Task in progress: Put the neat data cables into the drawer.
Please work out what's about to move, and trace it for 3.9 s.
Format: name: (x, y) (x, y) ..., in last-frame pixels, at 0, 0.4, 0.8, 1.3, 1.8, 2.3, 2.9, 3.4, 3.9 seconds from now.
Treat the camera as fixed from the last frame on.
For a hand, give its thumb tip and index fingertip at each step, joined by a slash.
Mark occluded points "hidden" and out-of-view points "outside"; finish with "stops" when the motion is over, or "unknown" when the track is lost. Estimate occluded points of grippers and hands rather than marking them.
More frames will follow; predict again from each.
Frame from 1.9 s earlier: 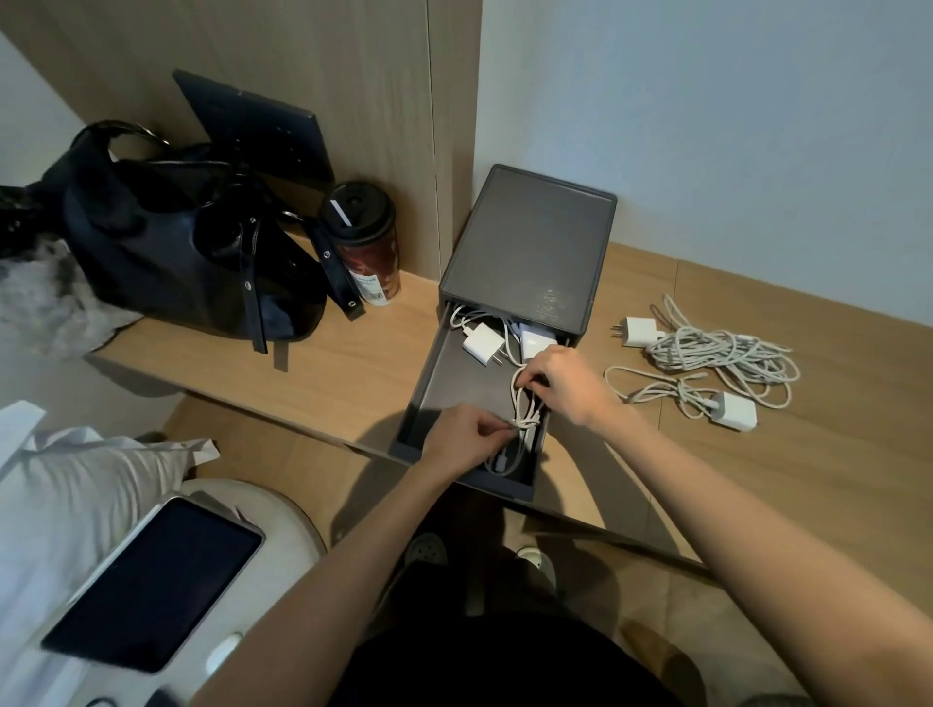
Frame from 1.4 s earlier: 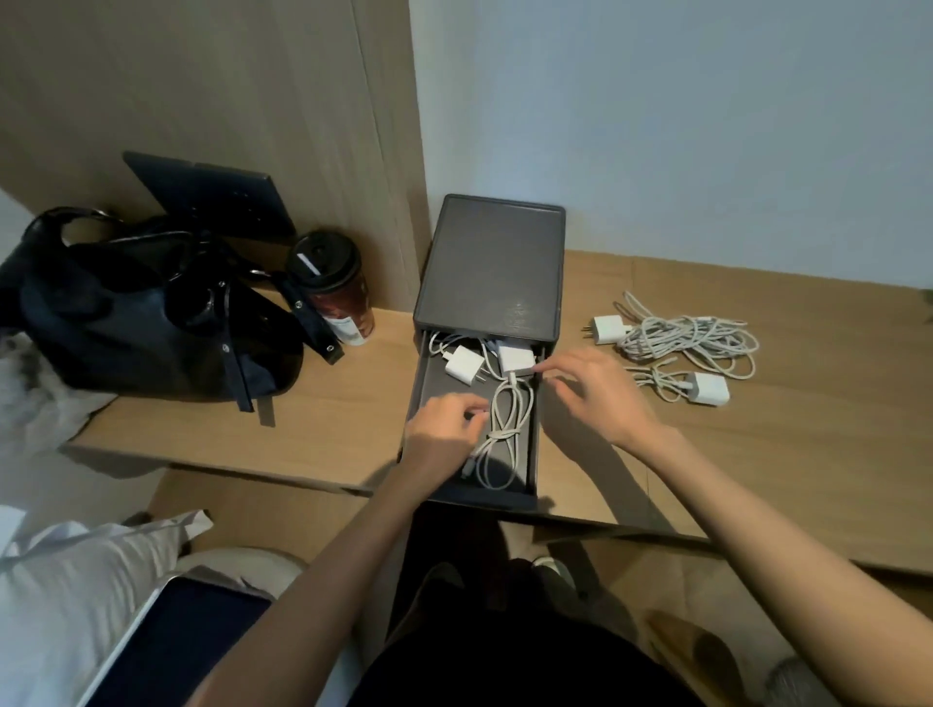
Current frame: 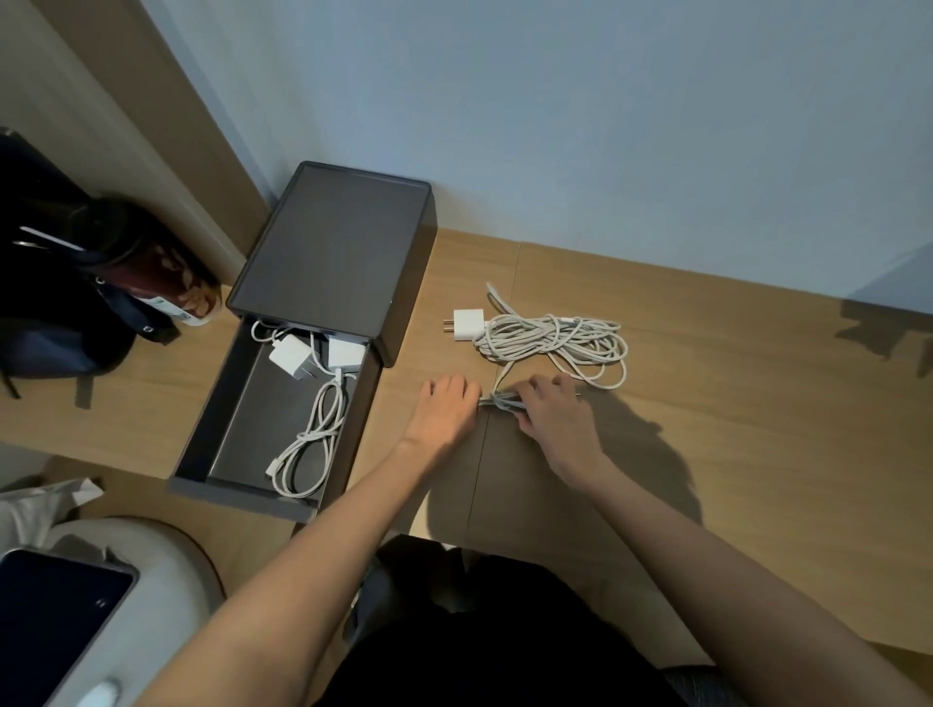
small white bundled cable with charger: (503, 399) (489, 401) (341, 376) (236, 403) (231, 391) (256, 395) (253, 395) (216, 412) (245, 404)
left hand: (467, 399)/(471, 389) (460, 404)/(456, 402) (325, 391)/(327, 395) (229, 424)/(241, 424) (242, 437)/(206, 388) (240, 436)/(234, 391) (256, 442)/(235, 385) (306, 395)/(312, 361) (509, 356)/(514, 307)
right hand: (521, 414)/(524, 388) (518, 420)/(521, 405) (395, 371)/(376, 345) (293, 388)/(255, 372) (257, 379)/(232, 340) (305, 401)/(289, 378) (285, 395)/(291, 377) (387, 349)/(375, 336) (551, 356)/(555, 310)

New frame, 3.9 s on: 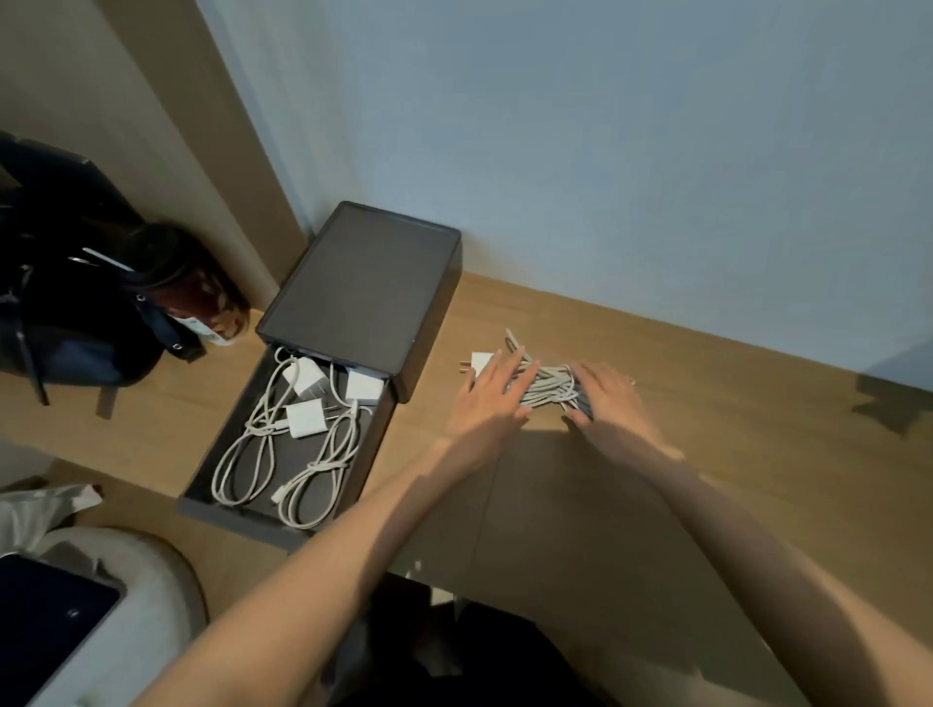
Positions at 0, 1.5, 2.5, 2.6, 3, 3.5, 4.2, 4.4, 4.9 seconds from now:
large white cable bundle with charger: (544, 383) (325, 437) (303, 431) (306, 428) (311, 427) (330, 423) (324, 426) stops
left hand: (526, 404)/(534, 356) (280, 476)/(286, 419) (264, 470)/(244, 419) (265, 470)/(247, 411) (290, 468)/(278, 414) (311, 453)/(306, 394) (317, 488)/(297, 404) (304, 516)/(297, 411) (295, 508)/(300, 414)
right hand: (566, 407)/(572, 361) (390, 428)/(369, 398) (327, 448)/(302, 396) (324, 450)/(318, 383) (316, 441)/(314, 381) (326, 438)/(328, 385) (302, 416)/(331, 370) (306, 432)/(338, 374) (305, 430)/(339, 378)

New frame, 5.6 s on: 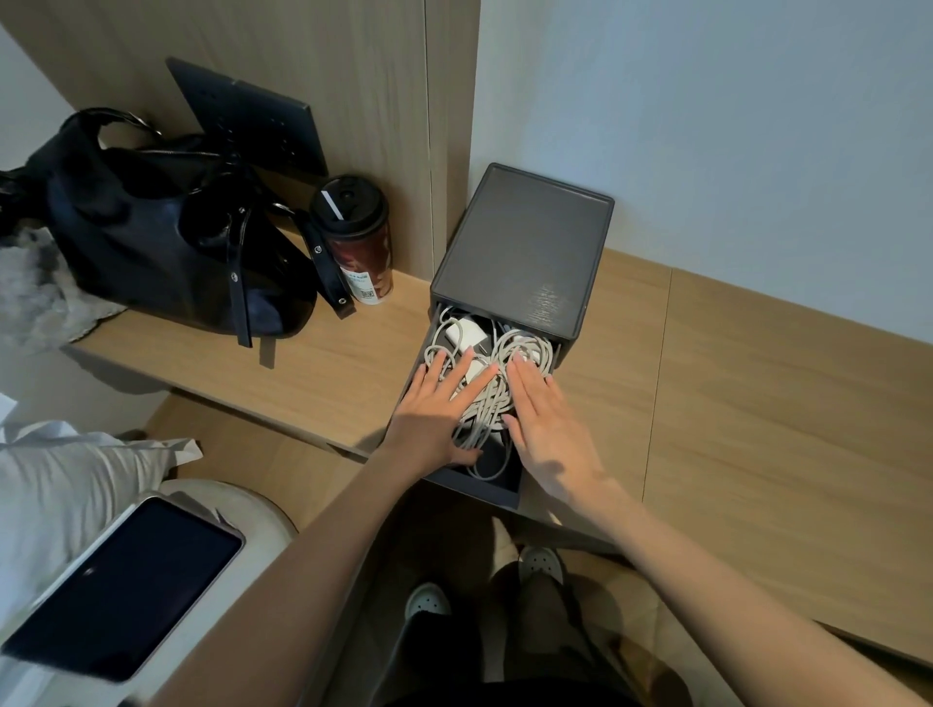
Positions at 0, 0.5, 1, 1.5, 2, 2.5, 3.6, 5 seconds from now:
dark gray plastic drawer: (477, 417) (477, 417) (477, 417) (475, 412) (478, 414) (483, 404) (487, 393) (487, 389)
large white cable bundle with charger: (493, 388) (494, 387) (485, 394) (485, 396) (486, 393) (479, 396) (492, 371) (492, 365)
left hand: (479, 449)/(492, 360) (497, 434)/(493, 361) (443, 515)/(451, 407) (445, 512)/(442, 400) (470, 475)/(473, 372) (468, 475)/(492, 367) (475, 441)/(504, 378) (469, 434)/(511, 377)
right hand: (503, 411)/(512, 360) (506, 409)/(512, 360) (487, 426)/(511, 362) (478, 509)/(510, 377) (484, 486)/(514, 366) (489, 383)/(512, 337) (539, 384)/(530, 337) (504, 401)/(516, 344)

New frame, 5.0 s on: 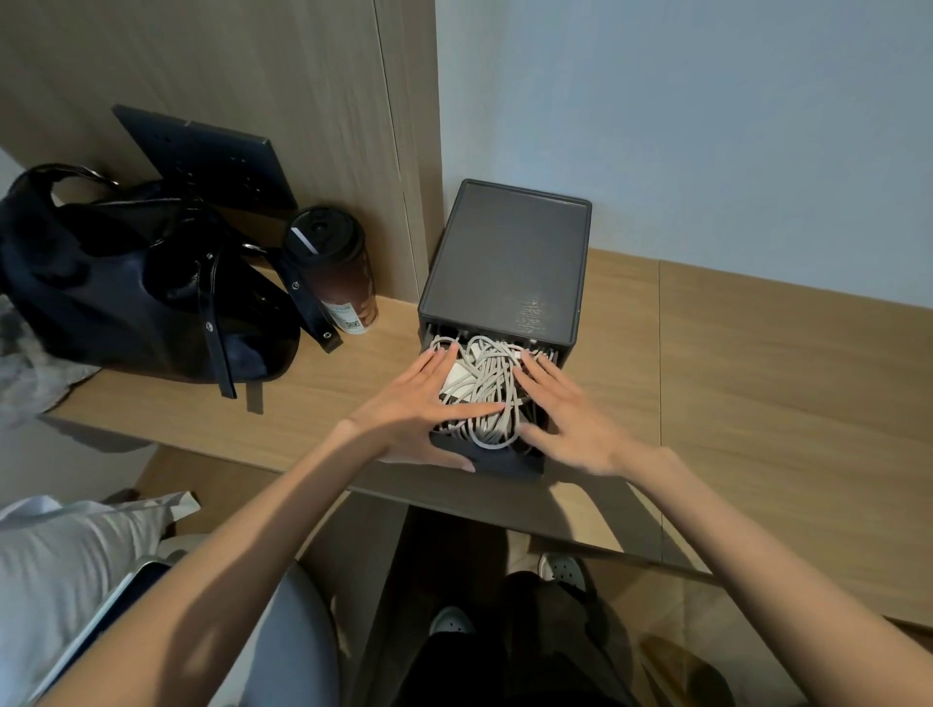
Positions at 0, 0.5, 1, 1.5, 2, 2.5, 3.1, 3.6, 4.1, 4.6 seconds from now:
dark gray plastic drawer: (488, 411) (487, 411) (486, 403) (485, 402) (489, 390) (489, 380) (490, 379) (496, 354) (494, 350) (500, 355)
large white cable bundle with charger: (490, 385) (489, 384) (490, 378) (487, 378) (494, 371) (497, 358) (499, 362) (513, 341) stops
left hand: (475, 461)/(511, 396) (479, 459)/(508, 388) (482, 441)/(507, 376) (480, 442)/(504, 373) (484, 425)/(498, 372) (485, 403)/(478, 372) (487, 403)/(480, 379) (481, 311)/(472, 259) (467, 358)/(467, 320) (467, 370)/(459, 335)
right hand: (507, 422)/(512, 360) (497, 425)/(515, 344) (485, 452)/(506, 366) (481, 452)/(507, 341) (495, 434)/(516, 365) (503, 414)/(500, 380) (510, 412)/(520, 390) (523, 354)/(541, 276) (527, 372)/(517, 347) (537, 376)/(550, 351)

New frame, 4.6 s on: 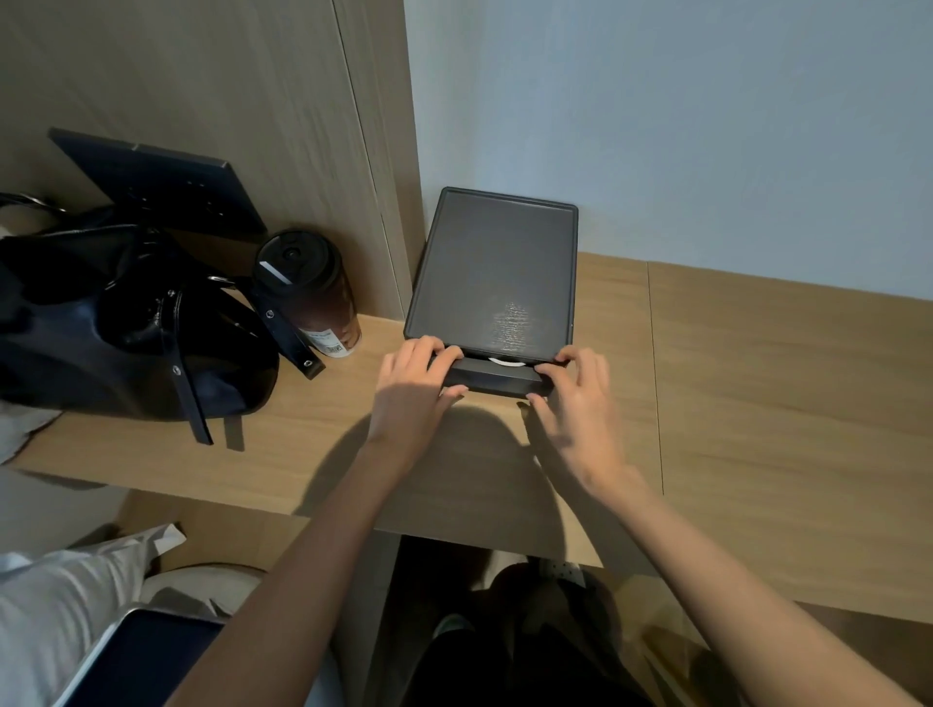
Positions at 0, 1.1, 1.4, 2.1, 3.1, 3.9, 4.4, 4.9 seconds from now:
large white cable bundle with charger: (506, 361) (486, 370) (503, 362) (497, 361) (500, 361) (499, 361) (493, 362) hidden
left hand: (459, 394)/(449, 358) (461, 395)/(459, 371) (472, 368)/(471, 312) (467, 386)/(465, 359) (472, 373)/(475, 333) (469, 374)/(464, 366) (470, 374)/(467, 360) (471, 352)/(461, 349)
right hand: (532, 396)/(544, 370) (523, 405)/(517, 376) (528, 385)/(522, 351) (521, 389)/(513, 372) (522, 386)/(516, 370) (529, 388)/(515, 365) (527, 383)/(517, 362) (538, 357)/(528, 360)

